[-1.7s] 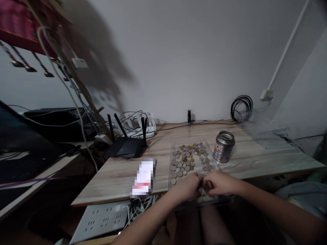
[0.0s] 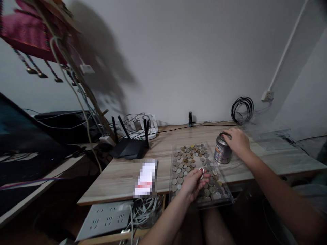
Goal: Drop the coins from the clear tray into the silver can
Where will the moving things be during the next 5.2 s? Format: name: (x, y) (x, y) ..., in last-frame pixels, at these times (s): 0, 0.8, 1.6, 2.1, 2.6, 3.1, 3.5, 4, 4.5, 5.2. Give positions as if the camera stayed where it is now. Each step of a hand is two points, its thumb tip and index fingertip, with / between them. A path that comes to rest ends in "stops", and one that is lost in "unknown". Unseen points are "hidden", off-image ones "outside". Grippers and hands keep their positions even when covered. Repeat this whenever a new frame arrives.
small bunch of coins: (201, 171) (200, 176) (225, 134) hidden hidden hidden hidden hidden hidden hidden
small bunch of coins: hidden hidden hidden hidden hidden hidden hidden (199, 173) (204, 176) (203, 179)
left hand: (203, 169)/(206, 172) (194, 166)/(203, 168) (196, 163)/(205, 164) (197, 198)/(199, 194) (206, 200)/(206, 189) (204, 200)/(209, 198) (203, 201)/(206, 199) (202, 169)/(203, 167) (206, 171)/(211, 169) (197, 168)/(202, 166)
right hand: (222, 138)/(221, 137) (227, 136)/(225, 135) (224, 135)/(225, 137) (214, 182)/(210, 179) (224, 198)/(220, 191) (225, 194)/(221, 195) (226, 194)/(221, 193) (227, 196)/(223, 195) (207, 170)/(207, 173) (211, 156)/(209, 155)

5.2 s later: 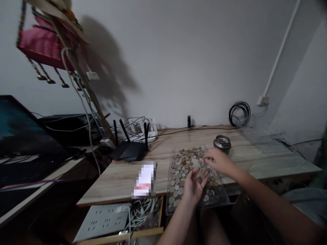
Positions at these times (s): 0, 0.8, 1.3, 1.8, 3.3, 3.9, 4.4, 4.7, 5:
small bunch of coins: (200, 179) (199, 177) (222, 139) hidden hidden hidden hidden hidden hidden
left hand: (194, 169)/(199, 167) (188, 166)/(197, 163) (196, 169)/(200, 166) (199, 200)/(203, 191) (197, 173)/(201, 170) (198, 173)/(201, 170) (197, 171)/(203, 170) (193, 169)/(201, 169) (188, 167)/(198, 165)
right hand: (207, 157)/(206, 156) (206, 163)/(203, 160) (223, 136)/(224, 138) (212, 200)/(207, 194) (211, 146)/(210, 147) (219, 138)/(218, 137) (219, 136)/(219, 137) (222, 137)/(223, 139) (208, 150)/(208, 151)

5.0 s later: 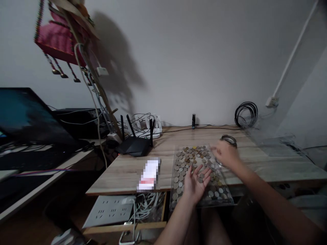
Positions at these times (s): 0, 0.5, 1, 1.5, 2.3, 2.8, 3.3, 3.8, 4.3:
small bunch of coins: (200, 178) (199, 178) (199, 177) (229, 138) hidden hidden hidden hidden hidden
left hand: (193, 165)/(203, 164) (193, 165)/(203, 164) (189, 163)/(200, 161) (209, 181)/(211, 176) (201, 200)/(201, 199) (200, 197)/(198, 201) (197, 192)/(197, 196) (197, 192)/(198, 195) (203, 173)/(207, 173)
right hand: (213, 149)/(213, 151) (223, 141)/(218, 141) (210, 158)/(208, 156) (230, 138)/(231, 140) (179, 171)/(177, 162) (204, 193)/(197, 188) (211, 199)/(203, 192) (213, 198)/(209, 199) unknown

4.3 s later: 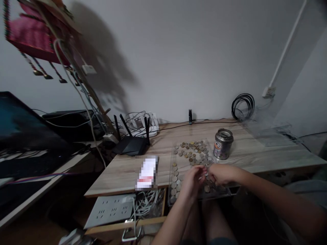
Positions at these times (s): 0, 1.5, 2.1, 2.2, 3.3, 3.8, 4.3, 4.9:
left hand: (199, 168)/(203, 168) (200, 166)/(205, 163) (195, 161)/(204, 161) (197, 161)/(206, 160) (191, 179)/(189, 175) (192, 178)/(190, 176) (195, 172)/(196, 170) (194, 166)/(196, 164)

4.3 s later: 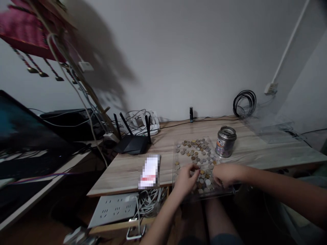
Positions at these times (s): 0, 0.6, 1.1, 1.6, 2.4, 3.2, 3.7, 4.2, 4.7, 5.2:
small bunch of coins: (195, 171) (199, 168) (196, 170) (202, 171) (208, 171) (205, 173) (204, 173) (206, 169) stops
left hand: (199, 170)/(199, 169) (197, 164)/(200, 162) (196, 162)/(198, 165) (205, 162)/(203, 166) (210, 164)/(211, 168) (207, 167)/(208, 166) (206, 163)/(208, 169) (209, 166)/(209, 168) (208, 164)/(209, 172) (209, 164)/(211, 169)
right hand: (224, 182)/(221, 187) (199, 163)/(199, 166) (226, 126)/(227, 128) (204, 158)/(203, 159) (228, 129)/(226, 128) (223, 133)/(221, 133) (213, 145)/(211, 144) (226, 127)/(227, 129) (210, 153)/(206, 152) (228, 128)/(225, 128)

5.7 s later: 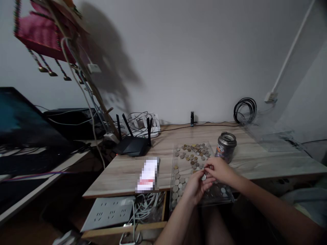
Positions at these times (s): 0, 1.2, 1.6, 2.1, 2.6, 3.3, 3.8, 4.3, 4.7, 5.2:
small bunch of coins: (204, 177) (227, 135) hidden hidden hidden hidden hidden hidden hidden hidden
small bunch of coins: hidden hidden hidden hidden hidden hidden hidden (189, 185) (188, 179) (179, 175)
bright yellow coin: (194, 145) (194, 145) (194, 145) (193, 153) (199, 169) stops
left hand: (205, 172)/(209, 170) (201, 167)/(210, 166) (203, 173)/(206, 171) (210, 178)/(213, 178) (197, 190)/(198, 176) (186, 195)/(191, 188) (184, 200)/(189, 197) (189, 194)/(191, 193) (185, 171)/(188, 171) (179, 172)/(180, 166)
right hand: (206, 167)/(204, 169) (226, 137)/(227, 138) (211, 143)/(210, 144) (194, 159)/(193, 155) (214, 192)/(208, 183) (205, 198)/(200, 196) (207, 198)/(202, 197) (207, 197)/(201, 201) (194, 179)/(191, 177) (202, 200)/(197, 203)

